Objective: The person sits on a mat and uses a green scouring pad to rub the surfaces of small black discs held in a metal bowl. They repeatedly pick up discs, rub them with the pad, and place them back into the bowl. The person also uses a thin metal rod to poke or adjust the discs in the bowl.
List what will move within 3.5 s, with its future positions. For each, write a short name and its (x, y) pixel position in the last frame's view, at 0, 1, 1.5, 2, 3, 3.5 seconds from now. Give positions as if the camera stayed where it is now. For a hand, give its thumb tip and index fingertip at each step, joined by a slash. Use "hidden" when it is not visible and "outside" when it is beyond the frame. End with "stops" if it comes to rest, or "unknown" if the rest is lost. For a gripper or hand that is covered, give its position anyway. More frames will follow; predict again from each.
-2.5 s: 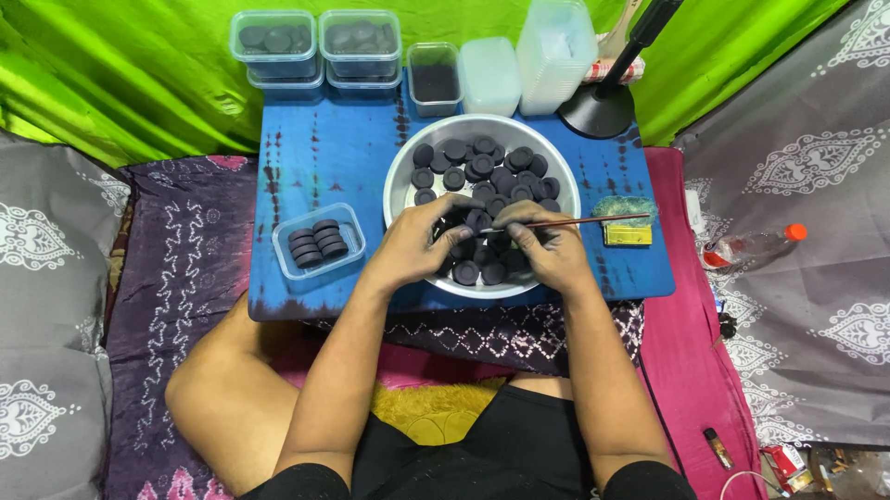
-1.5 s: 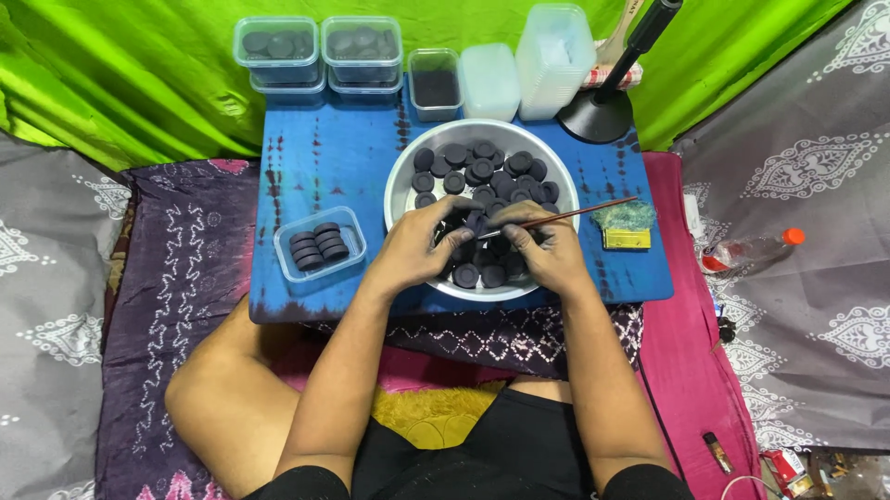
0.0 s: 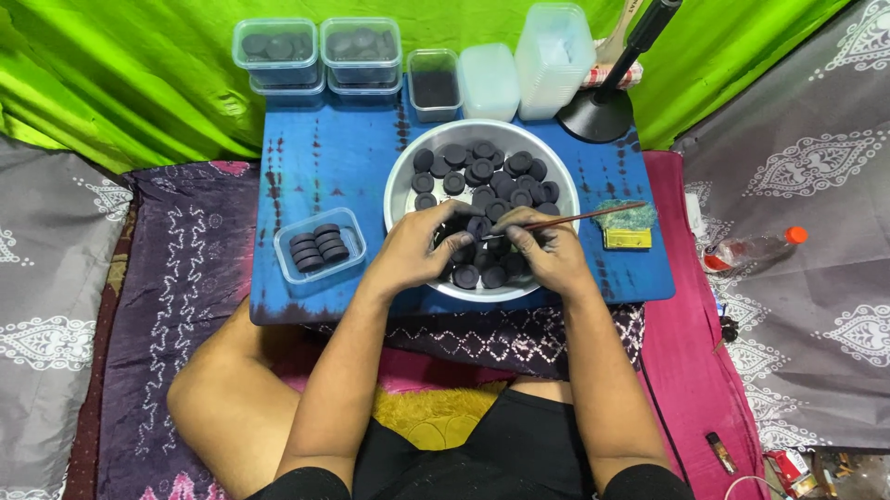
thin brown rod with metal tip: (565, 219) (594, 200) stops
green scouring pad with gold block: (626, 226) (644, 206) (653, 196) (539, 93) (518, 130) (531, 123)
small black disc: (477, 226) (476, 223) (470, 203) (483, 95) (477, 121) (488, 132)
left hand: (473, 236)/(478, 211) (469, 230)/(476, 203) (468, 207)/(470, 178) (481, 99)/(484, 78) (484, 127)/(480, 110) (496, 135)/(494, 117)
right hand: (507, 226)/(498, 232) (611, 200)/(596, 168) (644, 189)/(658, 164) (518, 120)/(539, 72) (508, 148)/(518, 118) (523, 133)/(535, 110)

